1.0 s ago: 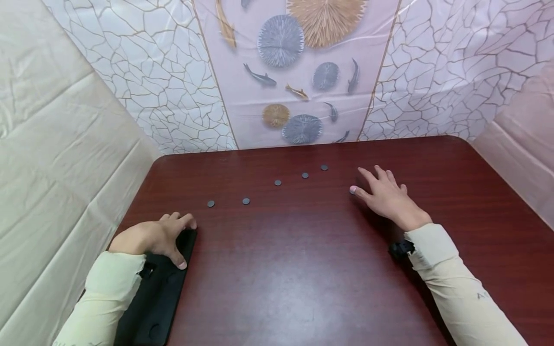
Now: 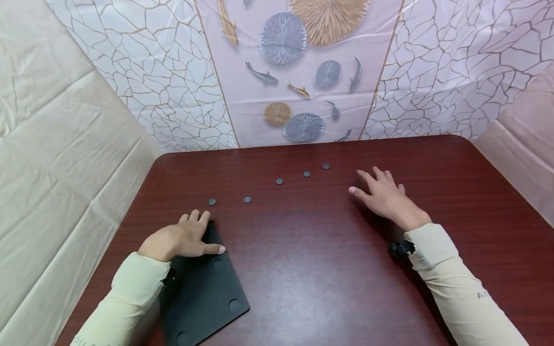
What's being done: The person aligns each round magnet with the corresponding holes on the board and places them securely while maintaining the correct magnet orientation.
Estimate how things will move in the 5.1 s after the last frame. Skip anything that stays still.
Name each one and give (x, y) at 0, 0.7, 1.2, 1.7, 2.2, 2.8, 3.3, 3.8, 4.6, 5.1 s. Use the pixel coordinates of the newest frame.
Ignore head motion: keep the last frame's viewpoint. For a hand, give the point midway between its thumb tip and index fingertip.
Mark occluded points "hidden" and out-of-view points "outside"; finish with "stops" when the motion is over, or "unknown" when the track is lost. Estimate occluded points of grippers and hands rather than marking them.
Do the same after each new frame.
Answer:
black board with six round holes: (197, 282) (237, 281) (253, 273) (285, 262) (300, 251) (303, 237) (302, 223) (303, 217) (299, 211) (299, 211)
left hand: (224, 231) (235, 231) (240, 229) (262, 230) (266, 227) (266, 241) (266, 227) (266, 226) (264, 219) (263, 222)
right hand: (358, 179) (338, 207) (326, 232) (330, 243) (340, 230) (342, 216) (348, 228) (347, 226) (345, 212) (347, 210)

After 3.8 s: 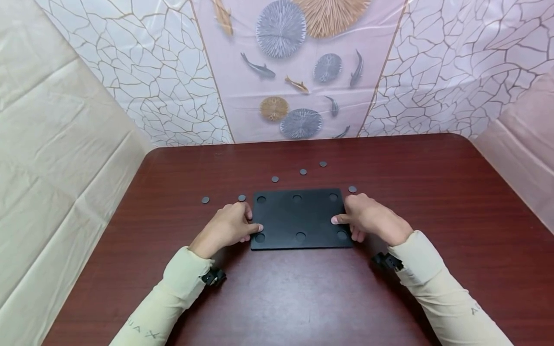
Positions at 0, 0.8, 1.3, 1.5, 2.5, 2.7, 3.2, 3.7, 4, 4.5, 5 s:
right hand: (345, 227) (343, 212) (345, 210) (349, 205) (356, 188) (356, 190) (355, 191) (356, 192) (357, 191) (355, 191) (356, 186)

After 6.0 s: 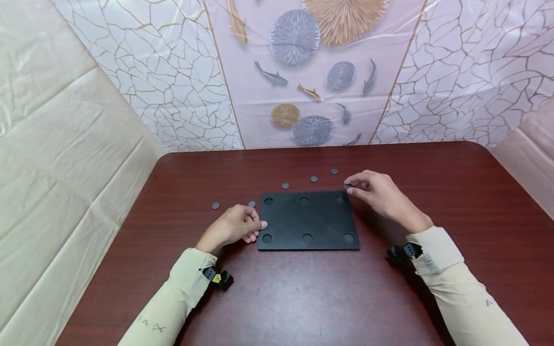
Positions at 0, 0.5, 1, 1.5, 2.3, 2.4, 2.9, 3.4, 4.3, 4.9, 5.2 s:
small round gray magnet: (348, 186) (333, 186) (320, 187) (308, 188) (287, 190) (285, 190) (275, 193) (270, 197) (269, 201) stops
right hand: (352, 188) (337, 188) (324, 189) (312, 190) (292, 190) (289, 191) (280, 193) (275, 196) stops

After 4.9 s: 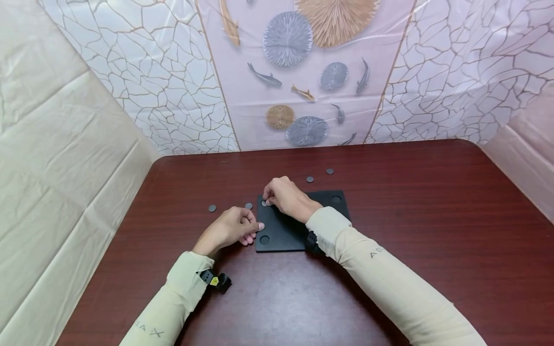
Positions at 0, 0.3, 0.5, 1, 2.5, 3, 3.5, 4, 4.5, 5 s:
left hand: (264, 228) (264, 229) (265, 229) (265, 229) (265, 229) (264, 229) (264, 228) (261, 224) (257, 219) (254, 205)
right hand: (271, 200) (271, 197) (272, 196) (283, 189) (338, 189) (341, 192) stops

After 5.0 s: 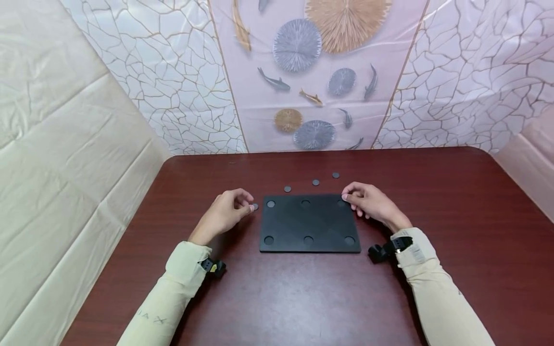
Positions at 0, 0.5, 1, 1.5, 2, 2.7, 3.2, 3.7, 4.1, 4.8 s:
small round gray magnet: (287, 188) (287, 188) (287, 188) (287, 188) (287, 188) (287, 188) (289, 187) (295, 187) (300, 192) (306, 200)
left hand: (260, 206) (264, 192) (275, 184) (286, 180) (293, 188) (294, 190) (295, 188) (302, 189) (307, 193) (313, 201)

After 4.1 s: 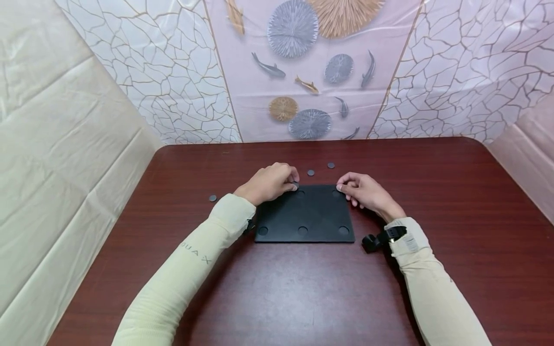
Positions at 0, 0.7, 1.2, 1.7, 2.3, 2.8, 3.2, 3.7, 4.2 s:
small round gray magnet: (295, 184) (301, 192) stops
left hand: (303, 185) (308, 192) (307, 194) (307, 191) (293, 179) (271, 178) (262, 185) (257, 194) (256, 199)

